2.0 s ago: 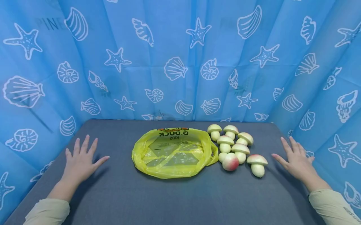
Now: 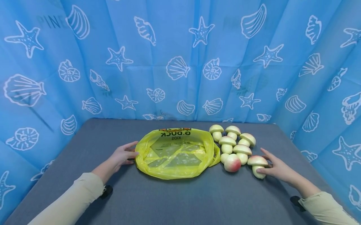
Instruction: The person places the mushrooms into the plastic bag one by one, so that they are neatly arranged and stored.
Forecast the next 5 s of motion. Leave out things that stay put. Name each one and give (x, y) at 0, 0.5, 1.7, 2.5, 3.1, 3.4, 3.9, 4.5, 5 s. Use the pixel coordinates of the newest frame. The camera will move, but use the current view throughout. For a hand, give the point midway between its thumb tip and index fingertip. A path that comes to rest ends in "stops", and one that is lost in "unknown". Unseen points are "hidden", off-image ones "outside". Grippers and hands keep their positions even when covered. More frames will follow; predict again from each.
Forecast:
toy mushroom with pink-tinged cap: (258, 166) (258, 166) (255, 149) (235, 143) (222, 140) (216, 138) (208, 137) (198, 136) (190, 136)
right hand: (262, 159) (259, 159) (257, 143) (237, 138) (225, 136) (220, 135) (211, 135) (202, 133) (195, 134)

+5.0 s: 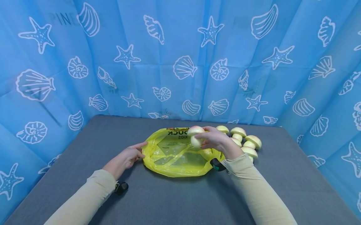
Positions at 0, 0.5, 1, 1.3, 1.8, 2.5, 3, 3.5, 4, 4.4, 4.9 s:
toy mushroom with pink-tinged cap: (196, 136) (190, 136) (185, 136) (183, 137) (178, 138) (171, 140) (169, 139) stops
right hand: (200, 134) (194, 134) (188, 134) (186, 135) (181, 136) (175, 139) (174, 137) (173, 138) (172, 142) (175, 139) (175, 140)

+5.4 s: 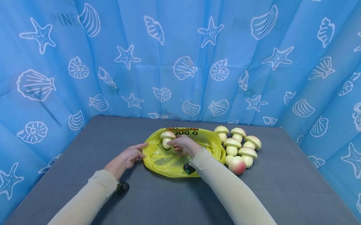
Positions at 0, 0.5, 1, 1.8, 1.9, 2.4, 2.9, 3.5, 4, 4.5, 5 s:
right hand: (176, 140) (181, 138) (187, 133) (199, 129) (200, 129) (205, 126) (211, 126) (219, 125) (226, 124) (232, 126) (237, 129)

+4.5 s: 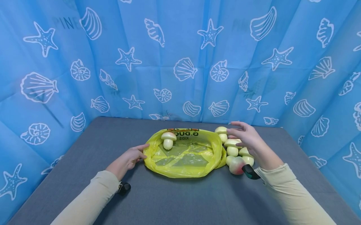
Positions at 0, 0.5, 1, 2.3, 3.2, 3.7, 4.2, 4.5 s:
right hand: (233, 126) (237, 130) (244, 132) (249, 144) (251, 149) stops

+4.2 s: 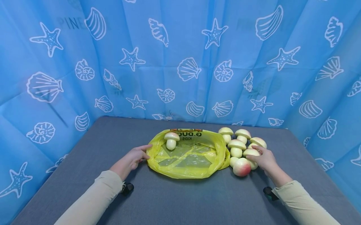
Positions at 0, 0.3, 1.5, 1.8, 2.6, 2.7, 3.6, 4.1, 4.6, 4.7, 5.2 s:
toy mushroom with pink-tinged cap: (252, 158) (253, 157) (256, 141) (252, 136) (241, 131) (240, 130) (226, 129) (216, 130) (210, 133) (207, 133) (200, 133)
right hand: (254, 152) (255, 150) (261, 134) (258, 130) (247, 125) (245, 125) (229, 126) (219, 128) (213, 130) (210, 131) (203, 132)

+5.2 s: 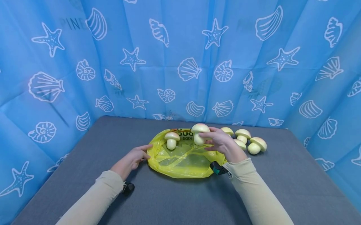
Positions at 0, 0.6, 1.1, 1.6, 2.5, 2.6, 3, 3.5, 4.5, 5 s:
toy mushroom with pink-tinged cap: (200, 133) (193, 135) (190, 137) (189, 139) stops
right hand: (203, 132) (197, 135) (194, 138) (193, 140) (192, 141) (192, 142) (192, 143) (193, 142) (209, 133) (223, 130)

